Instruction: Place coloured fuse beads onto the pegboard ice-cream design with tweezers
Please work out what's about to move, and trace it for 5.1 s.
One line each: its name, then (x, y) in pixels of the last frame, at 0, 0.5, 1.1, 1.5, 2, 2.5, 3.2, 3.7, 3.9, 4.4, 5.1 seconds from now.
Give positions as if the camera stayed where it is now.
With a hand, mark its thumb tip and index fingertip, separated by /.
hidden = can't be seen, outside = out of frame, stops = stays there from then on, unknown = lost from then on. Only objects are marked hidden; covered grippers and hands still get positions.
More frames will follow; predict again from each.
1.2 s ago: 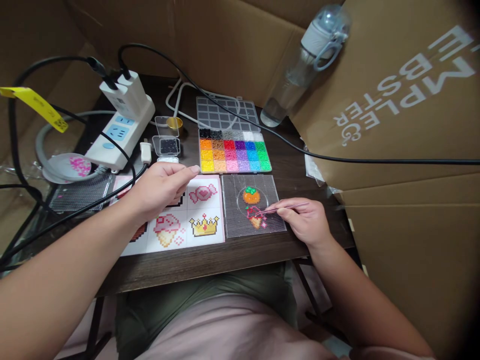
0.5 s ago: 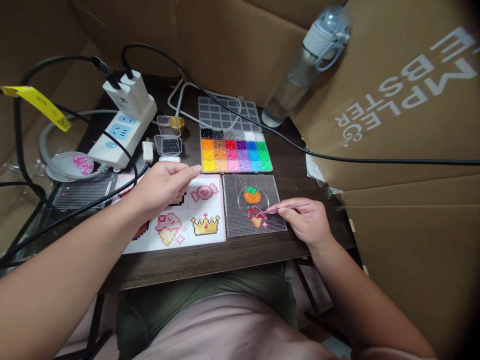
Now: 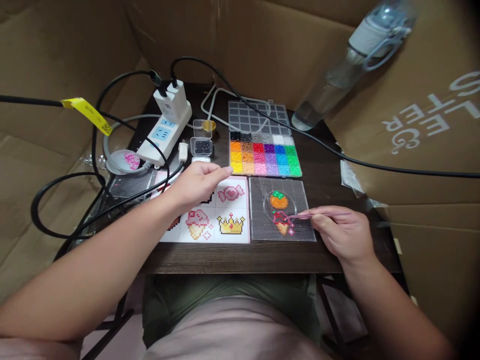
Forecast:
pink tweezers: (309, 215) (313, 209) (265, 150) (268, 156) (309, 136) (301, 131) (298, 135) stops
left hand: (232, 169)/(210, 183) (232, 169)/(210, 184) (234, 172)/(217, 190) (233, 171)/(214, 187) (233, 168)/(211, 182) stops
right hand: (310, 216)/(306, 215) (320, 210)/(313, 209) (262, 147)/(256, 155) (265, 153)/(261, 160) (313, 128)/(306, 135) (305, 127)/(293, 132) (301, 128)/(292, 133) (299, 129)/(291, 132) (294, 131)/(289, 135) (295, 131)/(289, 136) (299, 129)/(292, 135)

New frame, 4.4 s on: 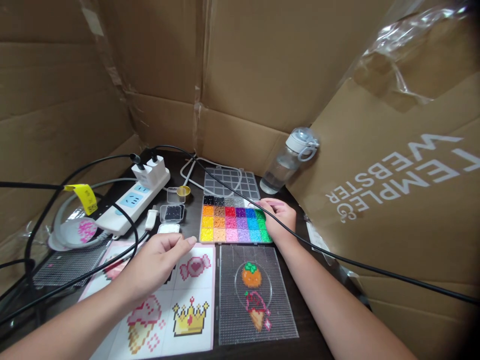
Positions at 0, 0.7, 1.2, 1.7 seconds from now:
pink tweezers: (263, 203) (264, 204) (273, 215) (295, 285)
right hand: (260, 200)/(257, 204) (263, 199)/(258, 203) (268, 210)/(266, 212) (299, 282)/(290, 285)

